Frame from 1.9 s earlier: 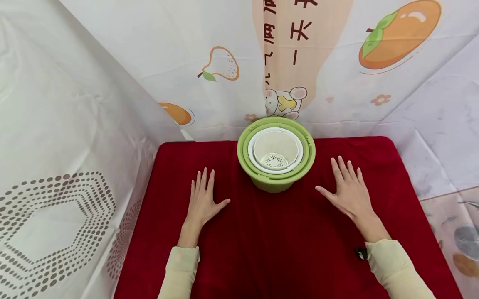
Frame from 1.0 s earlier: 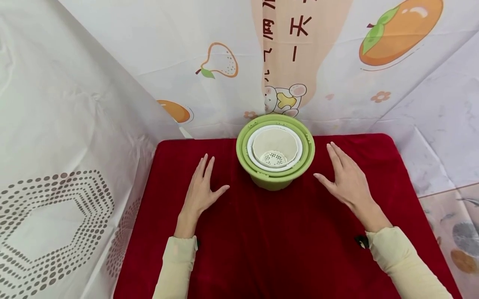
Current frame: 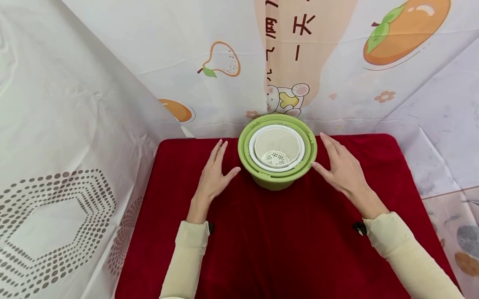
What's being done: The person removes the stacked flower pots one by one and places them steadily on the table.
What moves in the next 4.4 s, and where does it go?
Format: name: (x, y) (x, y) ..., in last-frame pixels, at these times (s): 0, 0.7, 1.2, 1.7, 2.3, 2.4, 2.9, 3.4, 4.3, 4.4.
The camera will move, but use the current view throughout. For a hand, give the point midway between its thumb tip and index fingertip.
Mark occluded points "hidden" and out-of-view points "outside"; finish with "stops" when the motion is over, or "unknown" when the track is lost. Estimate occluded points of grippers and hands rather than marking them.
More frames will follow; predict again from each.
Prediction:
left hand: (231, 154) (239, 148) (248, 143) (255, 145) (259, 148) (260, 148) (263, 155) (263, 160) stops
right hand: (317, 150) (310, 145) (305, 138) (304, 136) stops

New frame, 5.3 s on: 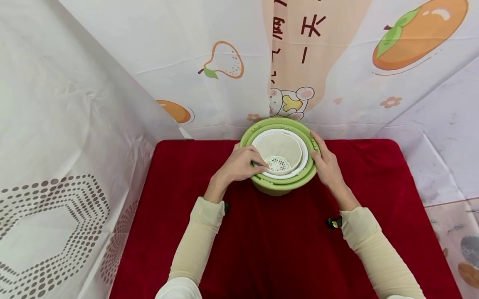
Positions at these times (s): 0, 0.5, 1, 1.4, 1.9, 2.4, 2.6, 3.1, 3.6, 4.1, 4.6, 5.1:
small cream flower pot: (278, 153) (278, 153) (278, 153) (278, 151) (278, 150) (279, 147) (279, 145) (276, 141) (272, 132) (263, 126) (248, 124) (230, 122)
left hand: (266, 171) (271, 169) (271, 166) (271, 166) (270, 163) (269, 158) (269, 157) (265, 152) (259, 145) (250, 141) (238, 137) (222, 135)

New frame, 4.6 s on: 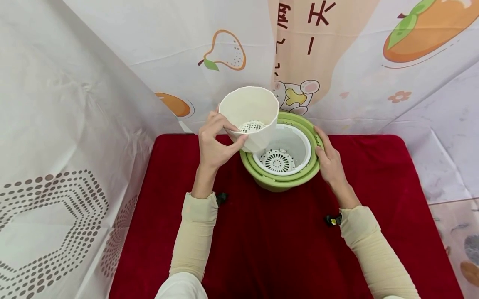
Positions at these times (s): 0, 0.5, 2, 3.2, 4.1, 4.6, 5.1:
small cream flower pot: (250, 119) (232, 117) (208, 129) (196, 142) (190, 146) stops
left hand: (239, 133) (222, 131) (201, 144) (193, 155) (186, 156) (187, 157) (189, 159)

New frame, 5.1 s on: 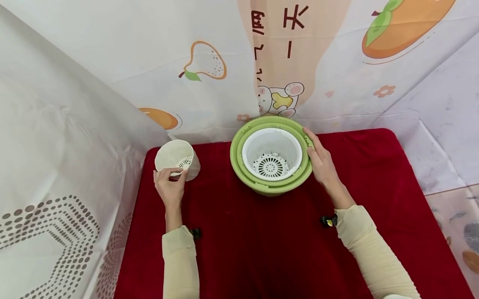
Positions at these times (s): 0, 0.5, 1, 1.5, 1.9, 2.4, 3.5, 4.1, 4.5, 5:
left hand: (180, 171) (183, 166) (185, 163) (193, 160) (209, 160) (227, 164) (251, 169) (258, 174) (262, 177) (264, 181)

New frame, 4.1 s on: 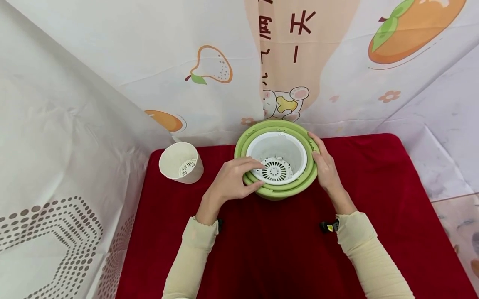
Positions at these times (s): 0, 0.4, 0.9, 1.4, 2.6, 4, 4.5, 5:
white flower pot with yellow label: (276, 158) (276, 158) (276, 158) (276, 158) (274, 156) (273, 150) (274, 148) (275, 147)
left hand: (263, 177) (267, 180) (268, 184) (268, 185) (269, 180) (267, 170) (267, 167) (268, 165)

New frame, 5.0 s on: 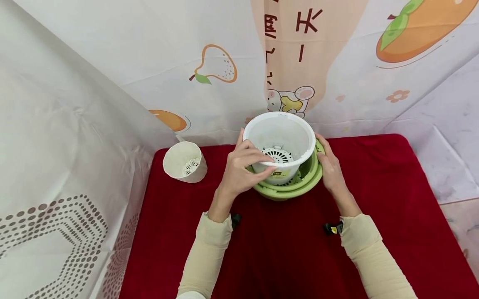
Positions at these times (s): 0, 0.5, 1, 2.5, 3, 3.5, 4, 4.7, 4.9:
white flower pot with yellow label: (279, 147) (280, 142) (278, 139) (233, 125) (217, 126) (205, 129) (201, 133) (206, 140) (207, 143)
left hand: (272, 166) (272, 165) (270, 163) (230, 147) (215, 146) (201, 145) (198, 148) (206, 156) (209, 157)

